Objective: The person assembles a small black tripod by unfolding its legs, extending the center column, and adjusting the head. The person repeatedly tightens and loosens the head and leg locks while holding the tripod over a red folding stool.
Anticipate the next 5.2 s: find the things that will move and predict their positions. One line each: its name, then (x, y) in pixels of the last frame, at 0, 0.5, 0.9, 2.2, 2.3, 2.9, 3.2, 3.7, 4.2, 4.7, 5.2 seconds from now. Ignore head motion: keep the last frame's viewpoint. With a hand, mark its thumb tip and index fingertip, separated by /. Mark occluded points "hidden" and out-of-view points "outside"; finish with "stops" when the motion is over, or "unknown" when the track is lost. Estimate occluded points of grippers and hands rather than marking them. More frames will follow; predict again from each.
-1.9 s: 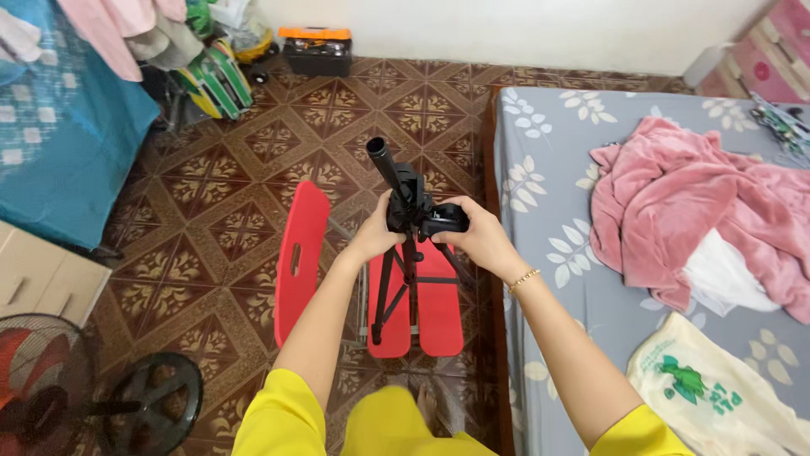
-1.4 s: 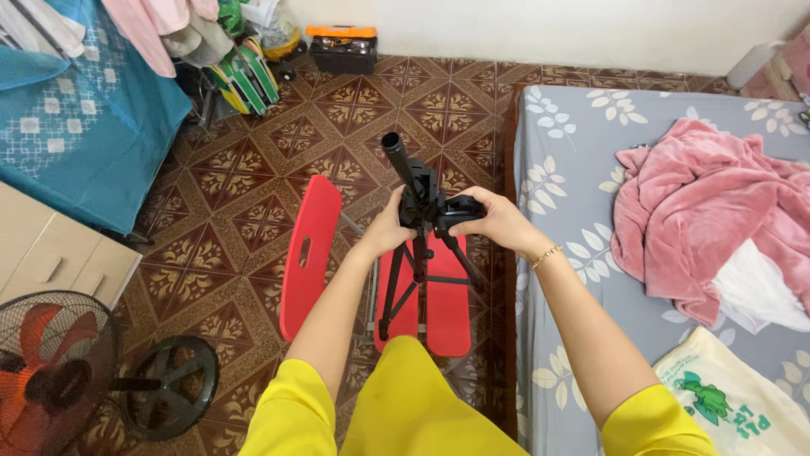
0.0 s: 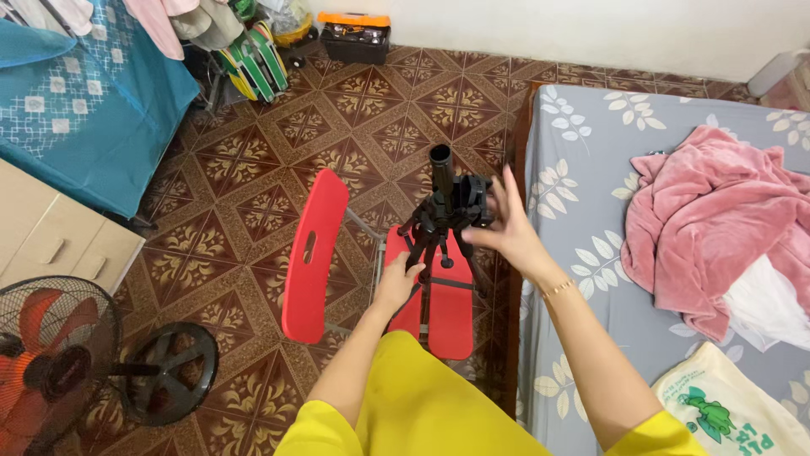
small black tripod: (434, 234) (418, 228) (398, 224) (391, 225) (391, 223) (393, 224) (393, 223) (395, 225) (404, 230) (415, 229) (422, 228)
left hand: (422, 262)/(409, 253) (404, 261)/(399, 258) (404, 252)/(372, 228) (388, 253)/(376, 248) (389, 252)/(375, 251) (381, 248)/(376, 258) (378, 242)/(376, 242) (378, 247)/(377, 247) (379, 251)/(376, 249) (398, 251)/(395, 249) (414, 248)/(398, 247)
right hand: (469, 239)/(509, 171) (431, 261)/(439, 224) (415, 255)/(424, 210) (417, 231)/(421, 210) (418, 230)/(421, 209) (426, 232)/(429, 223) (429, 234)/(432, 223) (434, 238)/(440, 233) (450, 246)/(451, 244) (450, 242)/(452, 236) (451, 237)/(454, 234)

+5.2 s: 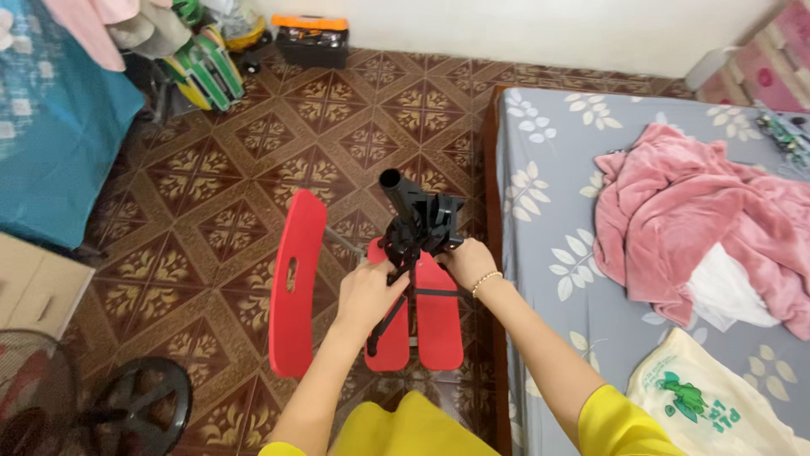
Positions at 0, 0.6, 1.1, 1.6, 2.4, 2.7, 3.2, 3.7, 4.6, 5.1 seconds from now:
small black tripod: (410, 251) (415, 250) (403, 246) (406, 245) (408, 253) (409, 254) (402, 249) (411, 245) (434, 256) (426, 250)
left hand: (407, 275)/(389, 274) (429, 274)/(416, 281) (410, 273)/(402, 262) (411, 293)/(401, 262) (399, 272)/(387, 264) (400, 269)/(388, 265) (399, 271)/(383, 262) (413, 274)/(401, 265) (420, 205)/(396, 195) (417, 217)/(400, 192)
right hand: (439, 257)/(441, 253) (445, 260)/(446, 254) (436, 257)/(444, 257) (437, 258)/(445, 256) (431, 256)/(441, 255) (432, 254)/(443, 253) (432, 252)/(439, 247) (436, 254)/(440, 240) (445, 257)/(442, 207) (433, 235)/(446, 197)

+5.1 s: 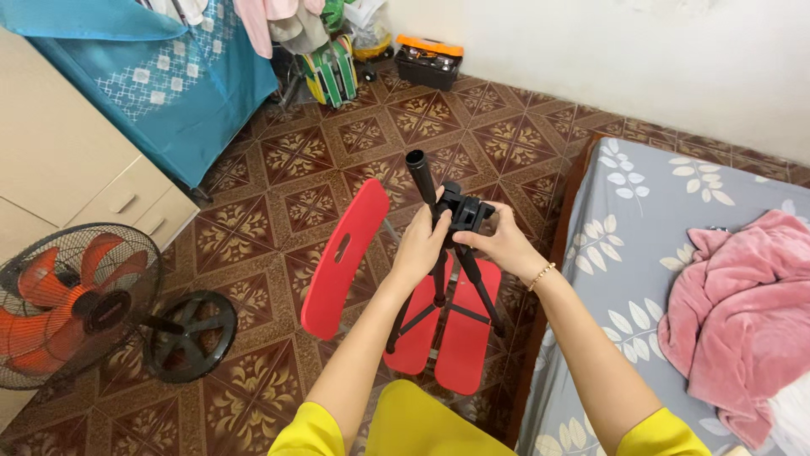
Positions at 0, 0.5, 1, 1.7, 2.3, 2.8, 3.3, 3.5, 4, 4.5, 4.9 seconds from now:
small black tripod: (449, 250) (445, 247) (428, 250) (410, 248) (410, 250) (417, 242) (426, 242) stops
left hand: (447, 213)/(440, 188) (444, 206)/(434, 182) (436, 212)/(427, 180) (425, 214)/(419, 179) (424, 215)/(418, 178) (418, 207)/(409, 176) (419, 200)/(410, 176) (416, 198)/(412, 174) (423, 206)/(416, 176) (417, 206)/(410, 176) (426, 209)/(418, 177)
right hand: (460, 236)/(485, 207) (471, 238)/(495, 231) (462, 254)/(483, 263) (430, 251)/(463, 241) (447, 244)/(465, 247) (465, 216)/(461, 217) (468, 152)/(438, 162) (462, 177)/(440, 176) (455, 264)/(455, 249) (450, 260)/(457, 261) (435, 199)/(431, 180)

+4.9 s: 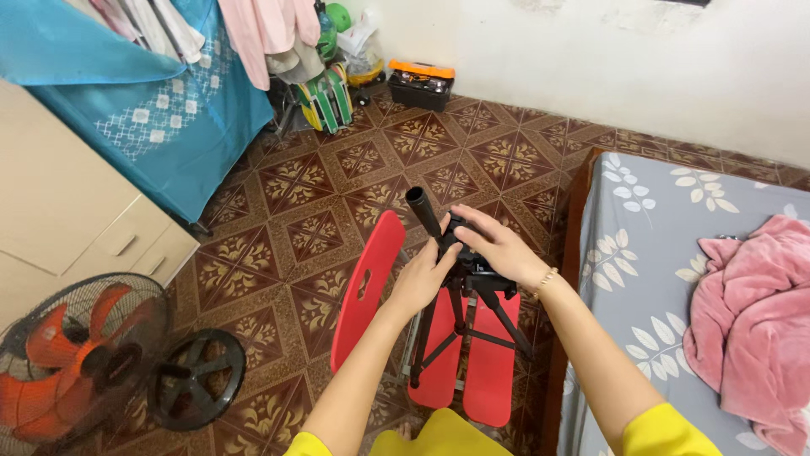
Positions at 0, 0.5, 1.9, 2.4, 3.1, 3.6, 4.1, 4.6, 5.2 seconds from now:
left hand: (458, 245)/(444, 212) (433, 266)/(424, 249) (433, 278)/(434, 269) (446, 236)/(437, 227) (447, 240)/(441, 241) (453, 242)/(447, 238) (455, 243)/(448, 242) (451, 242)/(444, 235) (454, 243)/(446, 233)
right hand: (465, 234)/(456, 214) (454, 202)/(442, 198) (452, 202)/(434, 200) (454, 204)/(435, 191) (459, 208)/(446, 193) (463, 209)/(448, 198) (452, 203)/(442, 205) (458, 204)/(447, 198) (464, 203)/(451, 206)

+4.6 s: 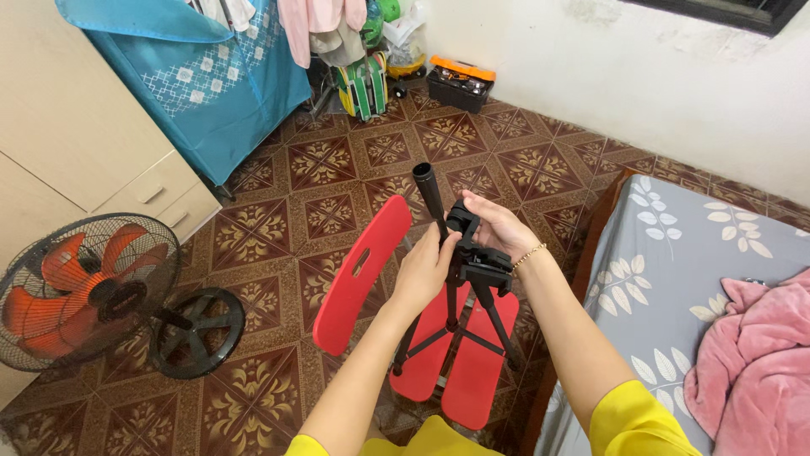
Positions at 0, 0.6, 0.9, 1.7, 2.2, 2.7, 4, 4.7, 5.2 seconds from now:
small black tripod: (461, 276) (460, 278) (463, 278) (412, 245) (374, 225) (361, 223) (370, 230) stops
left hand: (455, 235)/(450, 227) (457, 236)/(452, 226) (460, 238)/(454, 234) (379, 199)/(381, 194) (321, 184)/(324, 181) (303, 192)/(307, 194) (321, 235)/(312, 237) (318, 227)/(296, 220) (340, 252)/(319, 248)
right hand: (471, 200)/(462, 193) (476, 200)/(463, 201) (502, 231)/(487, 229) (439, 269)/(436, 248) (414, 266)/(417, 255) (415, 274)/(417, 272) (465, 309)/(468, 305) stops

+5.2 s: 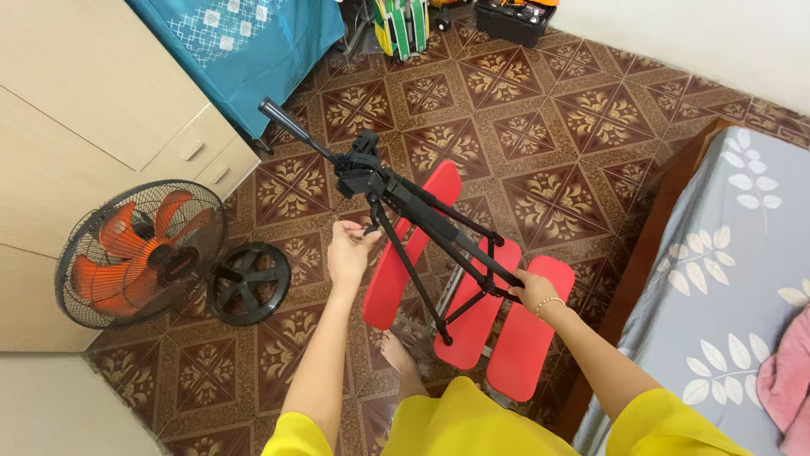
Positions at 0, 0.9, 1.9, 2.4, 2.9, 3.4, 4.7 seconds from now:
left hand: (377, 234)/(355, 229) (388, 236)/(378, 231) (373, 229)/(377, 229) (349, 217)/(347, 212) (390, 241)/(385, 238) (356, 209)/(335, 191) (307, 179)/(304, 165)
right hand: (510, 290)/(515, 286) (440, 232)/(445, 209) (430, 233)/(439, 215) (433, 234)/(442, 217) (436, 235)/(444, 218) (436, 237)/(445, 219) (388, 240)/(408, 241)

